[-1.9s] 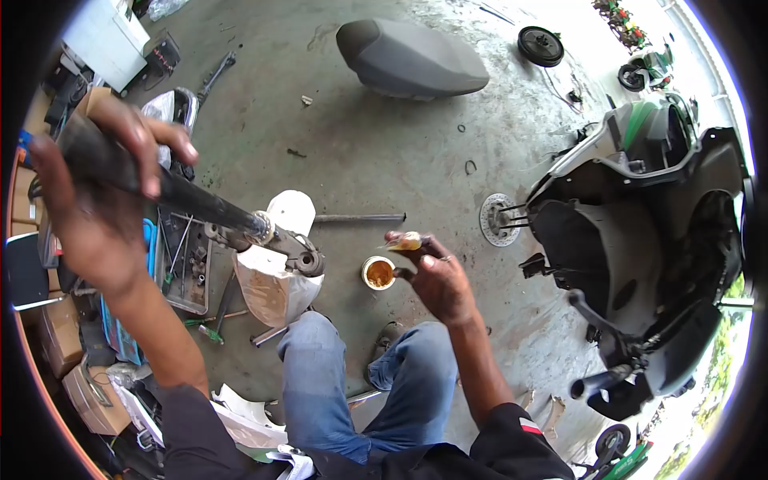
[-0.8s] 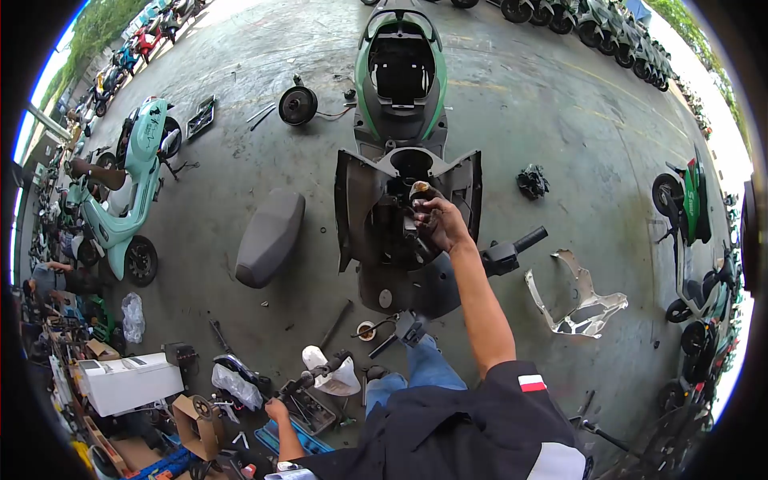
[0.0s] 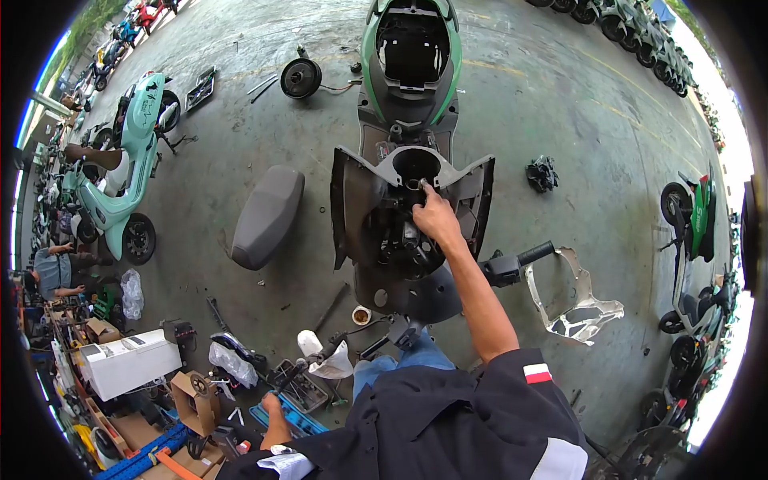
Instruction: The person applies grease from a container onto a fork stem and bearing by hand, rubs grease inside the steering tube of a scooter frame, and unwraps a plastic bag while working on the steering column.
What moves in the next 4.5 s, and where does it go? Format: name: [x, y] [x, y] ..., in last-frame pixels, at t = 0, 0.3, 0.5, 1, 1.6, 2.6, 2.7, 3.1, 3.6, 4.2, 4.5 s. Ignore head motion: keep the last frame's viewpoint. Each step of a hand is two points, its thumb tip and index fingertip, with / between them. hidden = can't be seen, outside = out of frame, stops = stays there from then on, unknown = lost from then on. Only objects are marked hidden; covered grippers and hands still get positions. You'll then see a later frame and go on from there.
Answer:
left hand: [266, 388]/[269, 393] [266, 390]/[272, 394] [268, 393]/[274, 396] [270, 395]/[276, 399] [275, 401]/[280, 403] stops
right hand: [420, 206]/[429, 183] [423, 205]/[426, 182] [426, 204]/[430, 178] [415, 205]/[417, 178] [422, 207]/[418, 181] [418, 198]/[420, 180] [422, 212]/[421, 189] [426, 212]/[422, 182] [430, 210]/[423, 192] [415, 216]/[415, 191] [416, 208]/[420, 172]

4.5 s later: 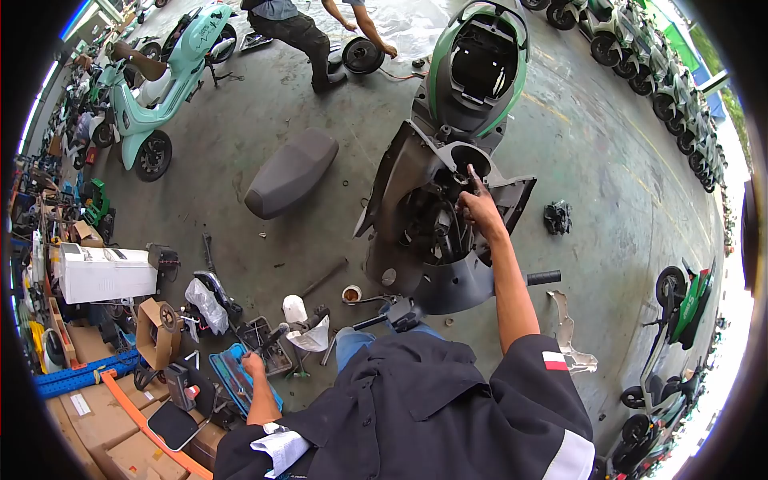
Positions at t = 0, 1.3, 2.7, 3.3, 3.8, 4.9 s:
right hand: [461, 198]/[471, 169] [439, 185]/[462, 172] [443, 187]/[468, 168] [445, 185]/[469, 171] [447, 188]/[467, 171] [441, 185]/[470, 178]

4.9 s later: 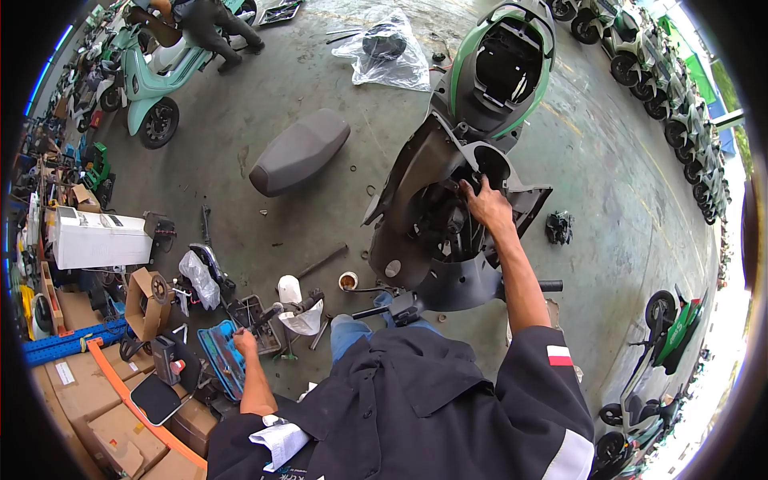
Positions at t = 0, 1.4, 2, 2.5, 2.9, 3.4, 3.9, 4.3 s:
right hand: [461, 183]/[488, 179] [471, 199]/[488, 183] [470, 195]/[484, 183] [464, 194]/[477, 176] [469, 194]/[483, 178] [461, 187]/[480, 174] [466, 177]/[487, 175] [468, 173]/[481, 171]

